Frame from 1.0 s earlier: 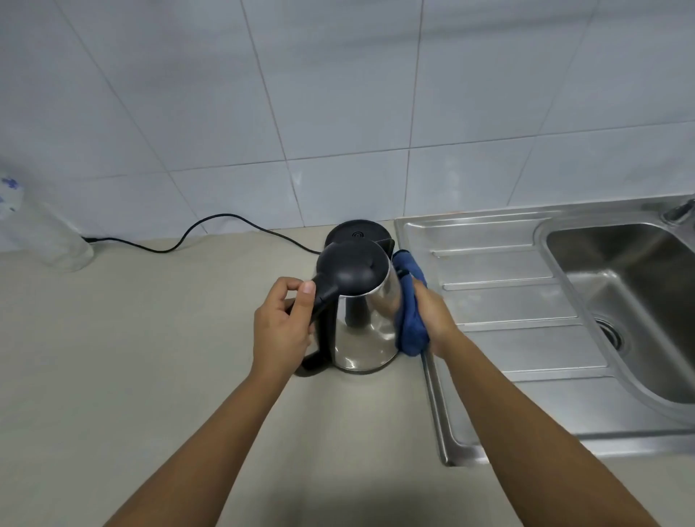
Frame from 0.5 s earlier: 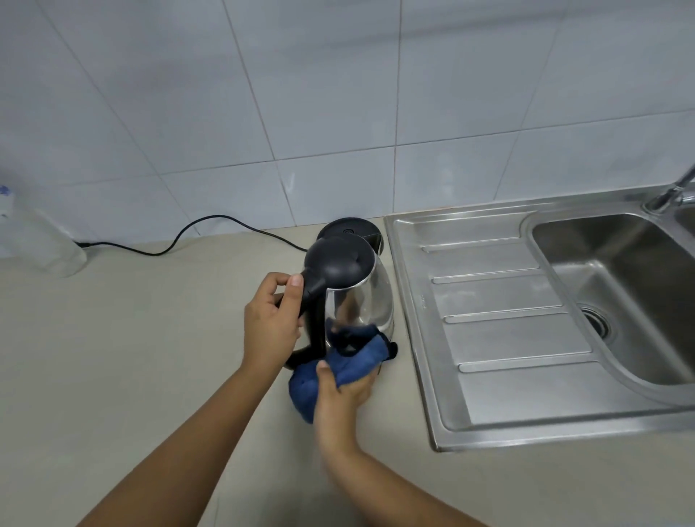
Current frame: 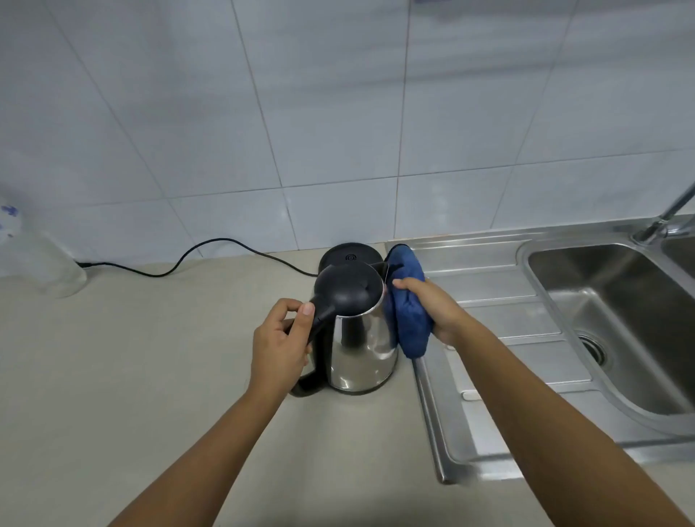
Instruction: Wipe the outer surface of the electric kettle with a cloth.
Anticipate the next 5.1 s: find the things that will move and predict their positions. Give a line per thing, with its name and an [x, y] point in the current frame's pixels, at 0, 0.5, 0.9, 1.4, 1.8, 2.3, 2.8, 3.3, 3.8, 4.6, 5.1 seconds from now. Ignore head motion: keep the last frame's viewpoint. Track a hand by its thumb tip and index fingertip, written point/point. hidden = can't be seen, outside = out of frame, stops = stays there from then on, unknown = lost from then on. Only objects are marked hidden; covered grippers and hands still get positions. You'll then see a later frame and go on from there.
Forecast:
stainless steel electric kettle: [356, 328] [350, 344] [332, 320] [335, 332] [339, 343] [350, 337] [347, 338] [348, 342] [343, 343] stops
blue cloth: [409, 302] [413, 361] [382, 269] [381, 297] [394, 343] [387, 311] [392, 353] [356, 299] [358, 302] [380, 327] [378, 309]
left hand: [307, 303]/[311, 320] [279, 272]/[285, 290] [299, 277]/[259, 280] [306, 275]/[315, 279] [323, 267]/[344, 288] [329, 264]/[343, 277] [320, 269]/[340, 276] [310, 278]/[336, 293] [309, 280]/[335, 288] [309, 280]/[336, 273] [309, 278]/[335, 274]
right hand: [393, 281]/[389, 285] [410, 326]/[391, 328] [369, 252]/[363, 259] [357, 268]/[351, 274] [383, 315]/[388, 304] [376, 280]/[371, 278] [394, 335]/[392, 329] [334, 299]/[346, 254] [338, 305]/[352, 262] [365, 310]/[383, 275] [369, 286]/[369, 268]

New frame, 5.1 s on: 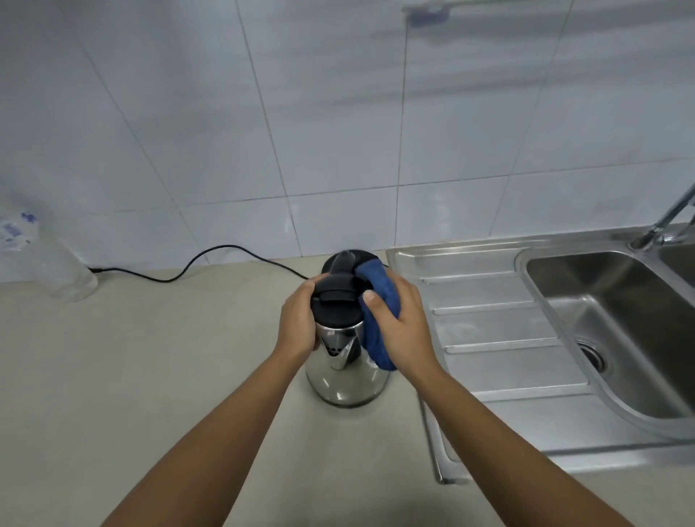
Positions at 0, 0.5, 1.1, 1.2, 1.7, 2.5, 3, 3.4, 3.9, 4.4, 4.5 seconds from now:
stainless steel electric kettle: [343, 341] [346, 338] [348, 346] [351, 347] [347, 343] [325, 328] [329, 331] [341, 318] [355, 242] [349, 234] [348, 237]
blue cloth: [378, 313] [368, 387] [423, 367] [419, 380] [437, 387] stops
left hand: [312, 282]/[336, 278] [310, 287]/[335, 278] [305, 294]/[331, 282] [308, 298]/[331, 284] [305, 266]/[318, 271] [263, 272]/[267, 286] [260, 287]/[269, 311] [272, 273]/[281, 296] [299, 195]/[303, 229] stops
right hand: [368, 289]/[369, 273] [338, 393]/[396, 366] [415, 365]/[427, 333] [408, 379]/[425, 343] [345, 405]/[397, 359] [347, 356]/[361, 325] [346, 337]/[376, 317] [362, 317]/[380, 300] [377, 229]/[374, 231] [371, 223]/[382, 226] [368, 226]/[378, 228]

